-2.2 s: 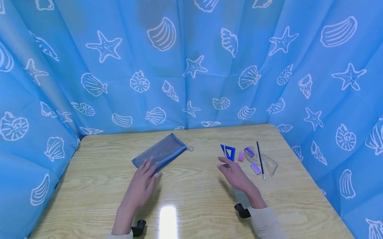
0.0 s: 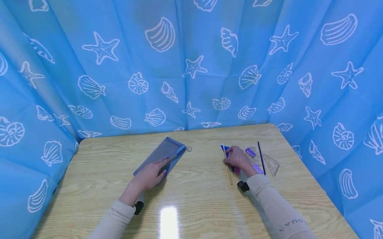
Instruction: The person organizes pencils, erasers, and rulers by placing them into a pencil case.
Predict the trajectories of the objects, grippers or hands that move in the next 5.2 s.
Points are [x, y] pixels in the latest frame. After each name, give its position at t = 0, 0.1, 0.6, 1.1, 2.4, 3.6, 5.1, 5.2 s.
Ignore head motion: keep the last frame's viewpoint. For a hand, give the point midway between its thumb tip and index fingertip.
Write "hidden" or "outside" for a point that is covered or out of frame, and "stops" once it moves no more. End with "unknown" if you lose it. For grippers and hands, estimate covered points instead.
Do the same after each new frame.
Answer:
blue-gray mesh pencil case: [160, 159] [161, 158] [166, 158] [167, 156] [164, 150] [167, 153] stops
yellow pencil: [227, 165] [227, 164] [228, 164] [224, 161] [219, 153] [204, 141] [175, 139] [174, 140]
left hand: [171, 163] [172, 163] [170, 160] [166, 156] [161, 150] [163, 150] stops
right hand: [227, 156] [227, 156] [227, 154] [222, 151] [221, 145] [208, 134] [181, 131] [180, 131]

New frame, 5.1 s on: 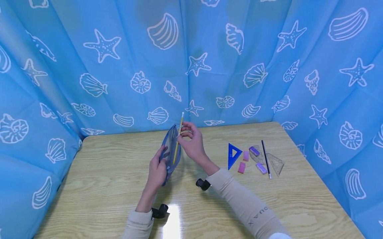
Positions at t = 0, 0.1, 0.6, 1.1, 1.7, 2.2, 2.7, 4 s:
yellow pencil: [178, 139] [178, 140] [177, 144] [175, 146] [174, 147] [173, 147] stops
right hand: [183, 130] [183, 130] [182, 134] [180, 136] [180, 137] [182, 136] [193, 138] [224, 152]

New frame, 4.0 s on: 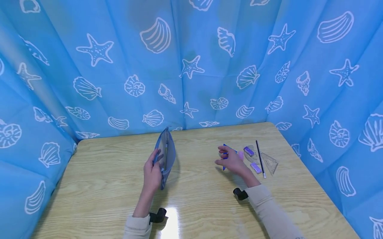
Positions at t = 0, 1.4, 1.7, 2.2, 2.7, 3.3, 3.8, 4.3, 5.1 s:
blue triangle ruler: [227, 153] [226, 156] [225, 158] [224, 160] [223, 159] [222, 157] [220, 155] [218, 155] [212, 155]
right hand: [219, 153] [228, 153] [228, 154] [226, 154] [222, 152] [222, 148] [220, 146] [218, 146] [212, 145]

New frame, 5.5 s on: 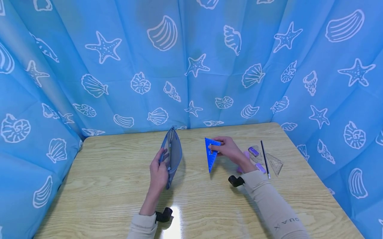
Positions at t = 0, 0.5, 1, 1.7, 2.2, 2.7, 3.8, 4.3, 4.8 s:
blue triangle ruler: [211, 151] [205, 149] [198, 147] [189, 143] [184, 142] [181, 143] [174, 156] stops
right hand: [212, 143] [205, 141] [198, 139] [190, 134] [185, 132] [183, 134] [185, 134] [193, 139] [203, 147]

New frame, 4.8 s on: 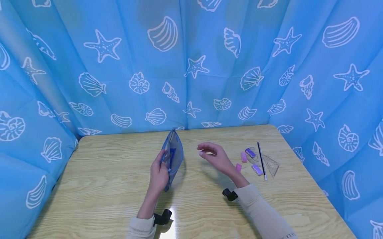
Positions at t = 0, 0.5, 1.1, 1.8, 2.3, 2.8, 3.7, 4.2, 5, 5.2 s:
pink eraser: [238, 167] [238, 167] [238, 167] [238, 167] [238, 169] [238, 170] [235, 172] [237, 171] [234, 162] [231, 162]
right hand: [201, 148] [214, 160] [227, 163] [237, 163] [239, 165] [240, 168] [236, 171] [236, 170] [234, 161] [231, 160]

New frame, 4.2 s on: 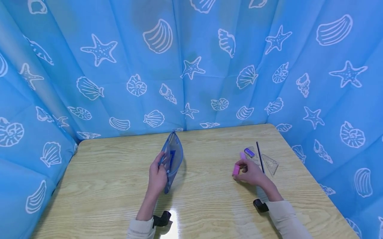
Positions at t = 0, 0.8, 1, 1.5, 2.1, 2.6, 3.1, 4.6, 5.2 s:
pink eraser: [236, 171] [232, 162] [230, 161] [221, 158] [208, 153] [201, 150] [193, 146] [176, 139] [174, 139]
right hand: [236, 170] [233, 161] [230, 160] [221, 156] [209, 153] [202, 149] [194, 146] [179, 139] [176, 139]

